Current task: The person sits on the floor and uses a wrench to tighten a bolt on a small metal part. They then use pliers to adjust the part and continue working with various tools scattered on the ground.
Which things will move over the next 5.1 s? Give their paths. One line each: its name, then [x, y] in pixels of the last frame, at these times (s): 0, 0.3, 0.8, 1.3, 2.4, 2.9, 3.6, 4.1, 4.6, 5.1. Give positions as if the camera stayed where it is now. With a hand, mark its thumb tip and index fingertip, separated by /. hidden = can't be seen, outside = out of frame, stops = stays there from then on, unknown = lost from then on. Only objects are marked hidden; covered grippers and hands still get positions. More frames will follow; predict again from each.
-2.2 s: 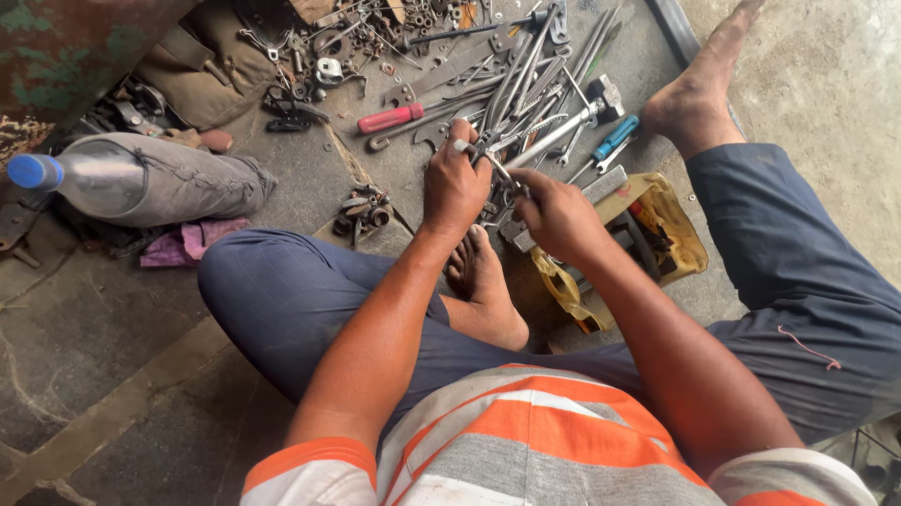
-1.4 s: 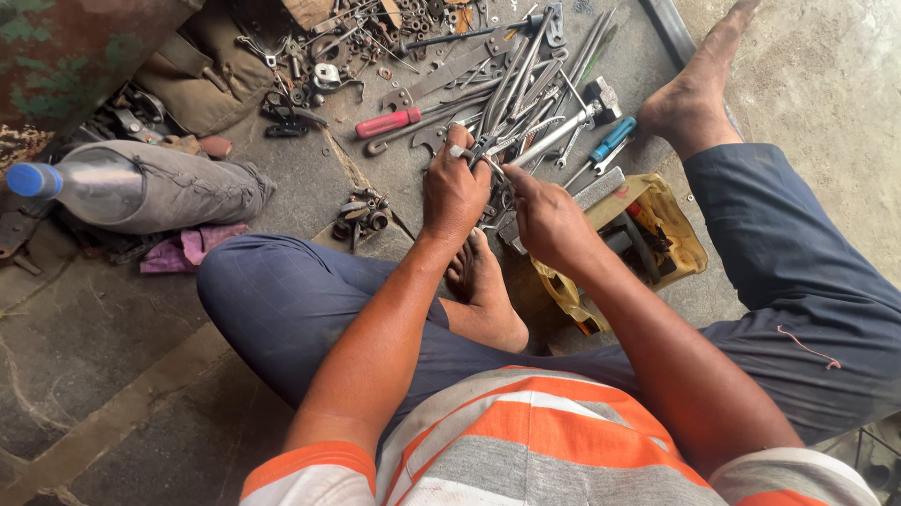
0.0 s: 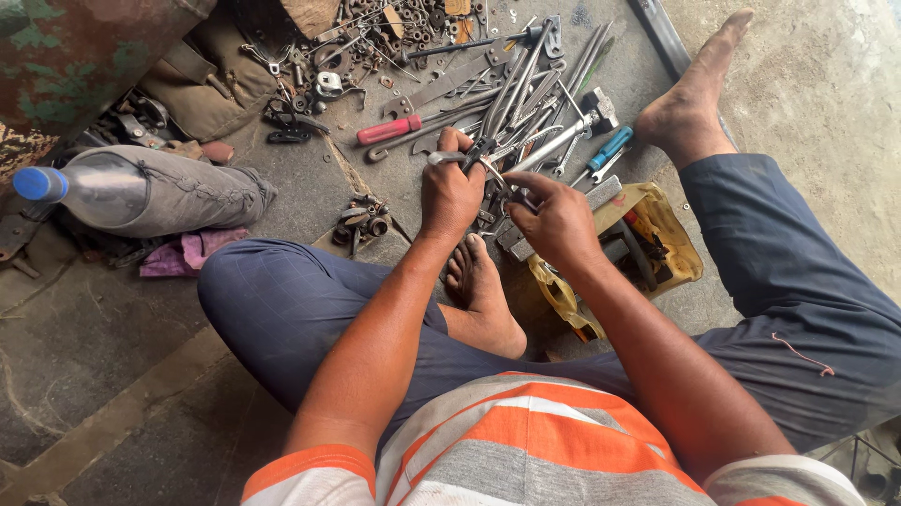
dark metal bracket with curved lever: [473, 156] [475, 158] [479, 157] [488, 161] [490, 182] [495, 186] [509, 191] [514, 175] [512, 176] [521, 182]
small steel wrench: [505, 186] [502, 184] [503, 170] [513, 171] [535, 182] [532, 186] [537, 180] [541, 176] [537, 175] [546, 192]
left hand: [482, 160]/[467, 149] [478, 162]/[468, 147] [485, 164]/[471, 151] [496, 169]/[480, 154] [500, 196]/[492, 175] [503, 202]/[497, 175] [516, 199]/[512, 171] [516, 187]/[510, 165] [514, 190]/[512, 164] [518, 187]/[524, 155]
right hand: [507, 206]/[505, 174] [511, 203]/[503, 176] [521, 190]/[514, 163] [523, 181]/[529, 180] [526, 193]/[534, 182] [528, 198]/[532, 195] [527, 193]/[533, 190] [528, 180]/[542, 183] [524, 192]/[539, 172] [532, 197]/[534, 168]

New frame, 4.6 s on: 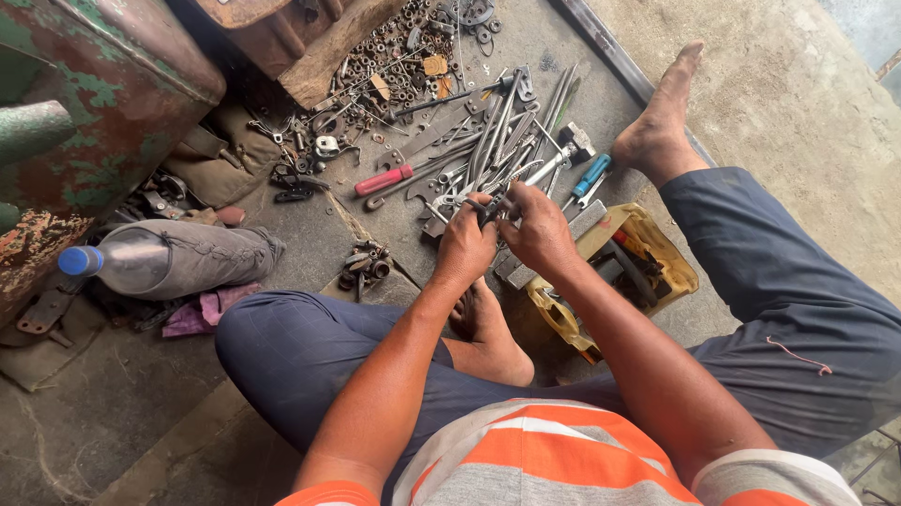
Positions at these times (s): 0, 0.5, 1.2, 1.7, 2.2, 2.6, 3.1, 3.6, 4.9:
dark metal bracket with curved lever: [487, 211] [493, 216] [496, 216] [494, 214] [484, 207] [485, 217] [458, 237] [485, 236] [486, 224]
left hand: [491, 223]/[485, 200] [491, 221]/[493, 192] [494, 221]/[497, 197] [492, 224]/[494, 197] [490, 214]/[481, 193] [495, 223]/[488, 206] [481, 239]/[480, 214] [489, 248]/[488, 228] [494, 231]/[489, 210]
right hand: [498, 225]/[510, 206] [505, 229]/[504, 202] [508, 226]/[504, 204] [501, 227]/[501, 206] [513, 206]/[519, 201] [502, 227]/[505, 219] [498, 265]/[505, 231] [510, 247]/[512, 231] [503, 227]/[511, 217]

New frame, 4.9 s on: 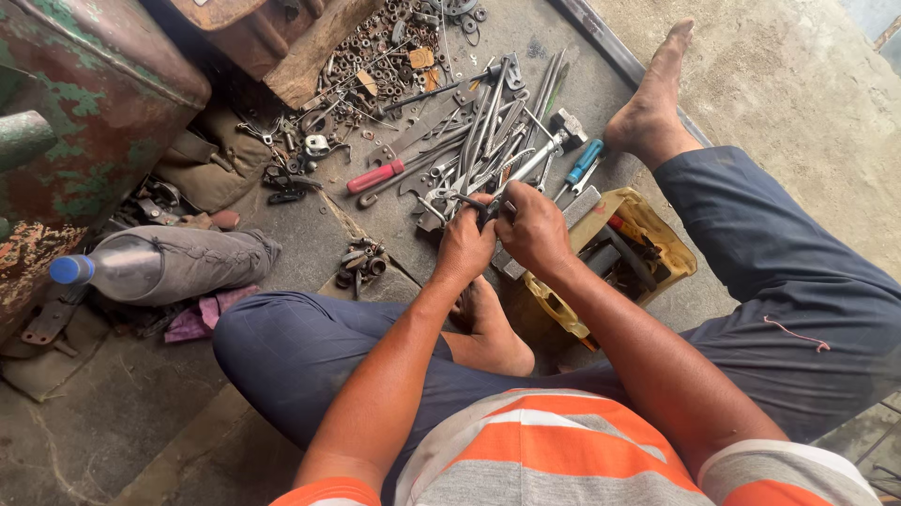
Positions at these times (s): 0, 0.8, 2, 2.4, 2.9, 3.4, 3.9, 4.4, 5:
dark metal bracket with curved lever: [486, 211] [482, 207] [470, 215] [470, 216] [452, 209] [463, 219] stops
left hand: [494, 218]/[488, 197] [481, 212]/[478, 195] [477, 227]/[473, 204] [477, 228]/[471, 206] [465, 217]/[455, 204] [477, 230]/[468, 210] [480, 230]/[472, 209] [474, 228]/[468, 210] [476, 226]/[483, 208]
right hand: [503, 212]/[511, 202] [503, 218]/[510, 197] [491, 226]/[494, 228] [494, 223]/[498, 228] [494, 222]/[499, 213] [491, 231]/[491, 218] [495, 233]/[499, 222] [503, 232]/[506, 224] [518, 217]/[513, 214]

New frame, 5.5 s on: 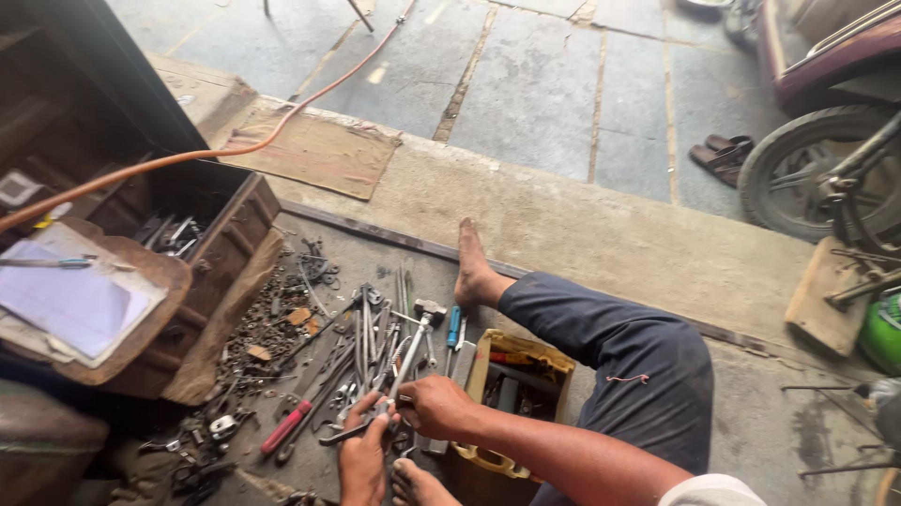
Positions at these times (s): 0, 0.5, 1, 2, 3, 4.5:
dark metal bracket with curved lever: [369, 420] [378, 418] [384, 395] [371, 391] [358, 393] [390, 432]
small steel wrench: [403, 403] [409, 400] [410, 376] [401, 378] [434, 406] [403, 410]
left hand: [381, 415]/[376, 396] [390, 418]/[376, 403] [384, 401]/[373, 386] [384, 393]/[364, 371] [361, 402]/[350, 388] [391, 440]/[385, 425]
right hand: [403, 415]/[398, 401] [405, 409]/[401, 403] [400, 381]/[397, 373] [383, 380]/[406, 382] [393, 364]/[404, 386] [394, 422]/[397, 411]

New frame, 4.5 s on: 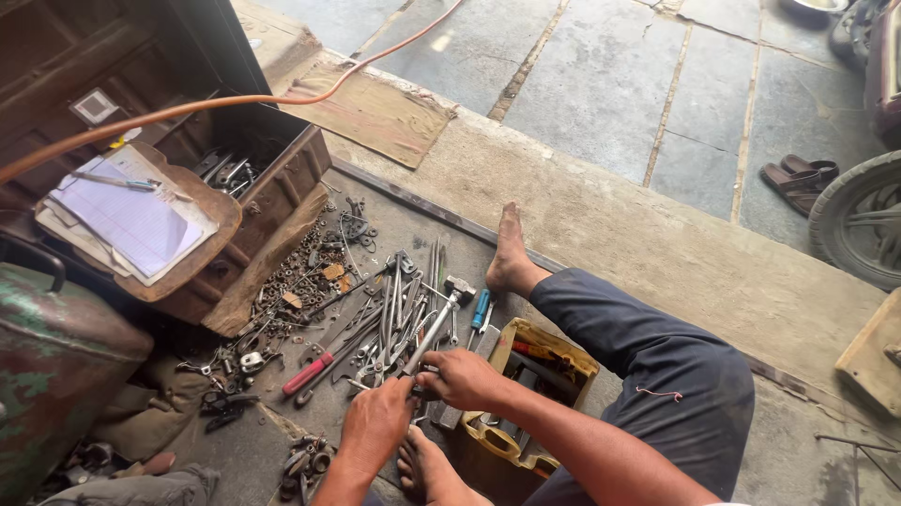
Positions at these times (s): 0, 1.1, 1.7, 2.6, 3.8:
dark metal bracket with curved lever: [415, 389] [298, 413] [279, 420] [306, 407] [388, 230]
small steel wrench: [431, 371] [398, 389] [359, 426] [376, 404] [439, 238]
left hand: [415, 397]/[411, 382] [305, 426]/[298, 425] [293, 434]/[284, 433] [326, 408]/[325, 420] [398, 222]/[395, 233]
right hand: [421, 381]/[424, 372] [394, 405]/[393, 382] [343, 425]/[338, 424] [348, 385]/[336, 378] [449, 232]/[453, 237]

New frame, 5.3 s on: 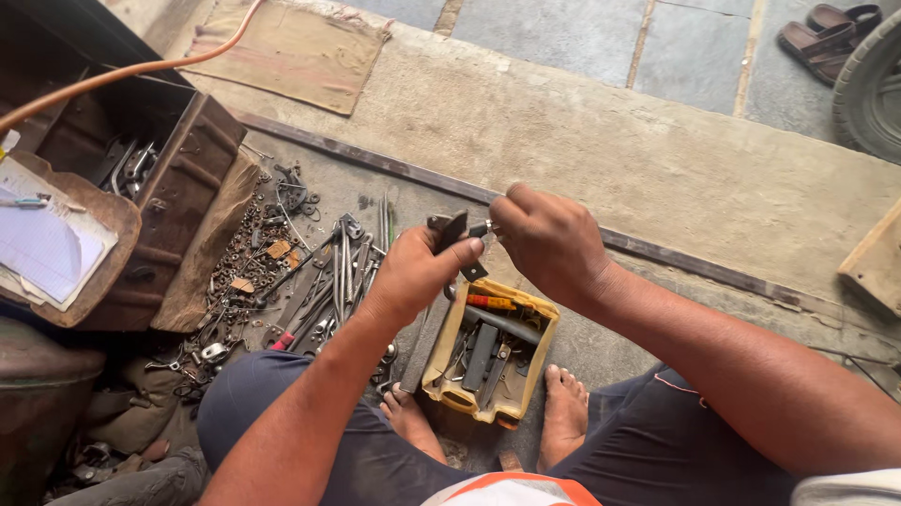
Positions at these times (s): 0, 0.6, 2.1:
dark metal bracket with curved lever: [455, 235] [450, 254] [430, 255]
left hand: [481, 246]/[475, 248] [467, 261]/[459, 261] [446, 261]/[436, 273]
right hand: [499, 230]/[504, 220] [483, 248]/[489, 230] [481, 249]/[501, 237]

